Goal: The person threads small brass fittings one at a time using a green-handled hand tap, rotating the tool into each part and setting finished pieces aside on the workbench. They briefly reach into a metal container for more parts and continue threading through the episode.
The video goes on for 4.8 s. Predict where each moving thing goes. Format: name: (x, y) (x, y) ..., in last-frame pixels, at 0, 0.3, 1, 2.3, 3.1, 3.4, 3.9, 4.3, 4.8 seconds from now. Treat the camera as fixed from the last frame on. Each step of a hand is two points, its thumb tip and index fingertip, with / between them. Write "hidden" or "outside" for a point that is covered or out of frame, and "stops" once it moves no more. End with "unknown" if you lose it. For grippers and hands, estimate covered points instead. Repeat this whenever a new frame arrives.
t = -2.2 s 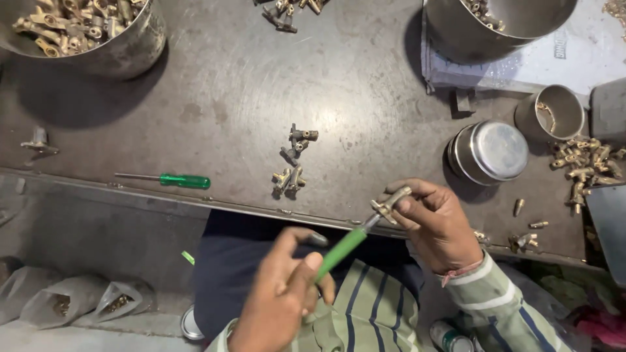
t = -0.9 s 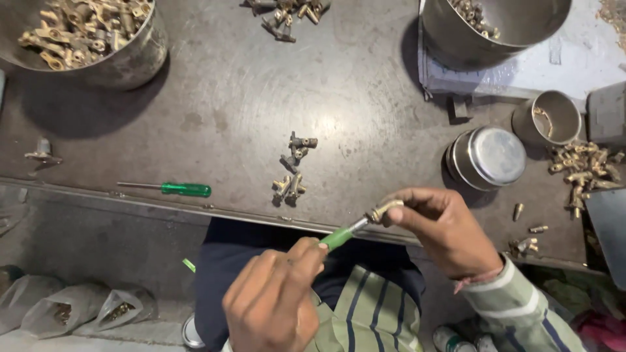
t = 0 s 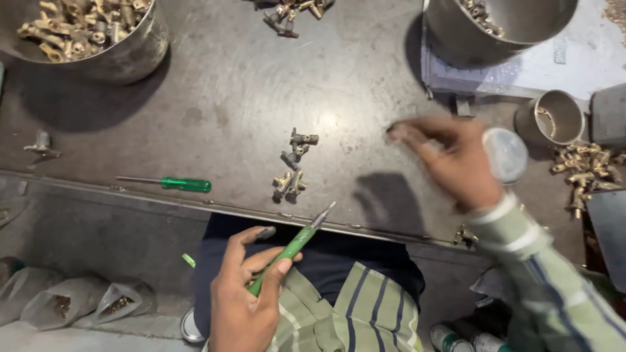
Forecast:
green-handled hand tap: (291, 249) (257, 252) (339, 243) (323, 257) (415, 288) (413, 296) (411, 289) (351, 236) (346, 243)
small brass fitting: (294, 184) (292, 185) (384, 208) (409, 193) hidden hidden hidden (398, 220) (405, 206)
left hand: (286, 258)/(267, 231) (251, 262)/(229, 238) (317, 261)/(319, 226) (307, 272)/(291, 232) (341, 278)/(326, 191) (313, 250)/(363, 204) (269, 228)/(348, 203) (348, 255)/(318, 214) (329, 254)/(326, 241)
right hand: (400, 137)/(395, 128) (312, 197)/(305, 176) (387, 204)/(376, 202) (415, 180)/(403, 165) (405, 249)/(381, 232) (396, 253)/(372, 235) (397, 246)/(371, 227) (377, 214)/(367, 206) (428, 189)/(407, 183)

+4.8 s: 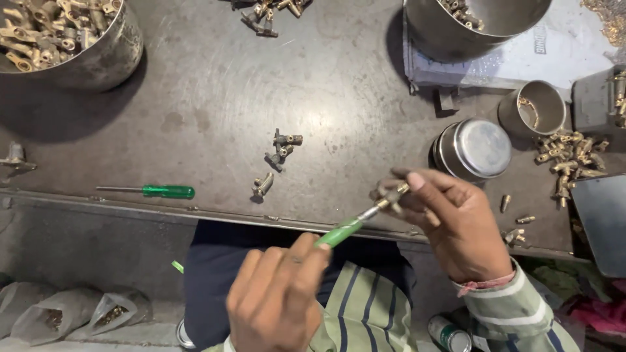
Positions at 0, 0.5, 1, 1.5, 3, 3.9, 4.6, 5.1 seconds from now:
green-handled hand tap: (333, 238) (319, 243) (333, 257) (329, 242) (301, 246) (303, 223) (284, 257) (344, 245)
small brass fitting: (393, 198) (379, 203) (384, 208) (390, 198) (492, 24) hidden hidden hidden
small brass fitting: (287, 140) (287, 140) (287, 140) (287, 140) (287, 140) (348, 177) (317, 214) hidden
left hand: (316, 250)/(311, 237) (299, 246)/(296, 217) (311, 267)/(305, 235) (324, 247)/(316, 220) (293, 256)/(277, 224) (295, 242)/(286, 212) (281, 264)/(264, 236) (337, 256)/(312, 210)
right hand: (417, 179)/(398, 174) (398, 201)/(386, 181) (394, 211)/(383, 199) (406, 196)/(394, 186) (517, 38)/(509, 32) (366, 181)/(359, 165) (347, 204)/(338, 186) (363, 227)/(346, 221)

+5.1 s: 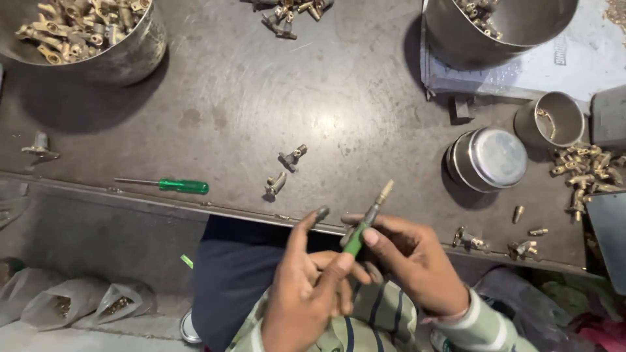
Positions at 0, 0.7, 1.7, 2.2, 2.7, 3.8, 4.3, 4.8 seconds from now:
green-handled hand tap: (352, 246) (422, 291) (328, 236) (326, 237) (321, 244) (335, 248) (320, 250) (306, 249)
small brass fitting: hidden hidden (411, 176) (393, 200) (388, 203) (411, 204) (398, 207) (532, 22)
left hand: (345, 257)/(321, 210) (309, 256)/(355, 202) (315, 246)/(304, 218) (306, 242)/(297, 203) (313, 238)/(304, 209) (329, 250)/(318, 214) (321, 252)/(306, 210) (302, 252)/(284, 218)
right hand: (372, 229)/(355, 222) (399, 249)/(377, 226) (434, 164)/(415, 160) (411, 198)/(394, 176) (404, 198)/(395, 187) (422, 201)/(403, 188) (410, 208)/(401, 192) (544, 15)/(537, 12)

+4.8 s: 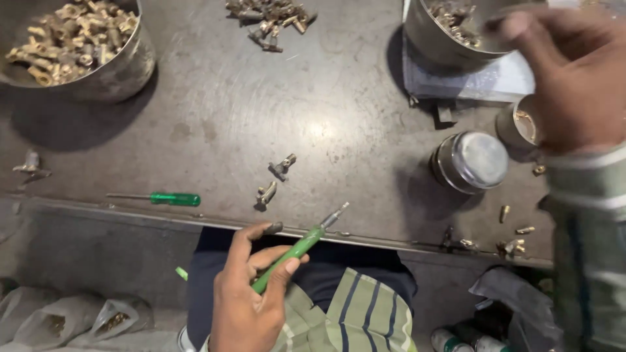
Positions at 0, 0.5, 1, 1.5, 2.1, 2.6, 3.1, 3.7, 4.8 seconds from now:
green-handled hand tap: (293, 254) (245, 259) (301, 244) (262, 275) (349, 251) (415, 296) (419, 288) (416, 288) (391, 268)
small brass fitting: (282, 167) (283, 167) (342, 198) (296, 233) hidden hidden hidden hidden hidden
left hand: (290, 257)/(271, 225) (242, 266)/(219, 241) (295, 249)/(284, 212) (261, 282)/(243, 254) (336, 257)/(311, 213) (297, 262)/(334, 205) (279, 247)/(346, 207) (317, 268)/(337, 212) (293, 260)/(330, 211)
right hand: (509, 18)/(502, 15) (305, 169)/(294, 156) (360, 204)/(350, 190) (356, 200)/(345, 184) (368, 230)/(348, 222) (386, 251)/(368, 226) (392, 245)/(369, 227) (389, 237)/(357, 224) (364, 251)/(359, 216)

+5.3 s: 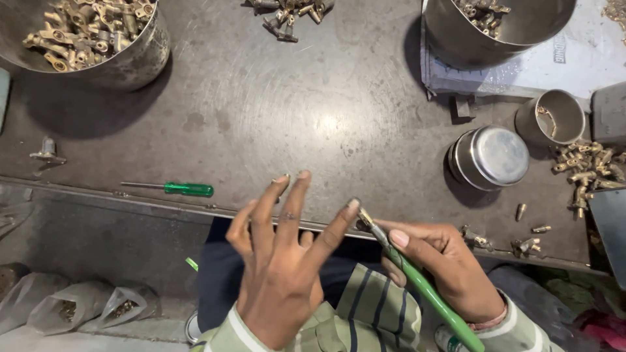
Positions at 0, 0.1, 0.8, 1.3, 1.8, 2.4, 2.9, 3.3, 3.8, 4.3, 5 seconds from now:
green-handled hand tap: (423, 286) (420, 283) (323, 231) (330, 248) (326, 244) (354, 255) (338, 254) (334, 240) (320, 236) (293, 218) (271, 207)
small brass fitting: (363, 225) (364, 224) (380, 217) (406, 209) (393, 204) (406, 205) (403, 200) (391, 208) (545, 52) hidden hidden
left hand: (300, 245)/(352, 203) (295, 243)/(347, 201) (315, 245)/(299, 216) (304, 251)/(300, 225) (307, 253)/(301, 228) (329, 261)/(327, 239) (332, 258)/(324, 227) (312, 258)/(311, 244) (318, 241)/(298, 211) (287, 228)/(282, 197) (257, 219)/(236, 195)
right hand: (399, 235)/(369, 223) (399, 235)/(369, 225) (386, 198)/(368, 189) (417, 205)/(394, 178) (407, 211)/(398, 191) (419, 205)/(407, 194) (422, 195)/(407, 181) (407, 207)/(395, 200) (585, 50)/(577, 43) (477, 162)/(501, 130) (491, 151)/(509, 135)

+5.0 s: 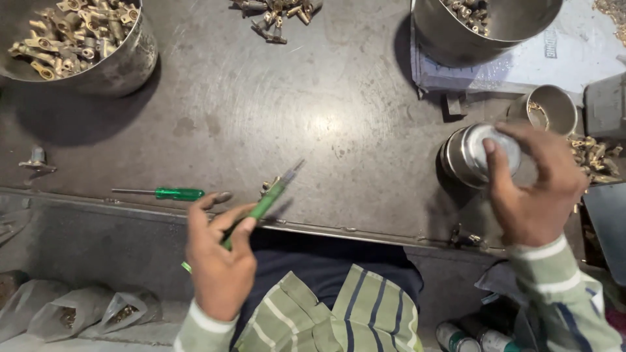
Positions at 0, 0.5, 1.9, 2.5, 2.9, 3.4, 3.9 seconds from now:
green-handled hand tap: (262, 207) (219, 240) (290, 237) (278, 134) stops
small brass fitting: (269, 186) (264, 192) (325, 192) (303, 88) stops
left hand: (248, 220)/(227, 197) (203, 259)/(174, 240) (281, 248)/(259, 220) (273, 167)/(239, 124) (236, 211)/(198, 179) (262, 207)/(233, 168) (301, 187)/(279, 152)
right hand: (482, 146)/(499, 129) (284, 199)/(264, 186) (370, 199)/(354, 196) (446, 243)/(442, 239) (409, 223)/(407, 214) (356, 203)/(354, 198) (359, 208)/(357, 201)

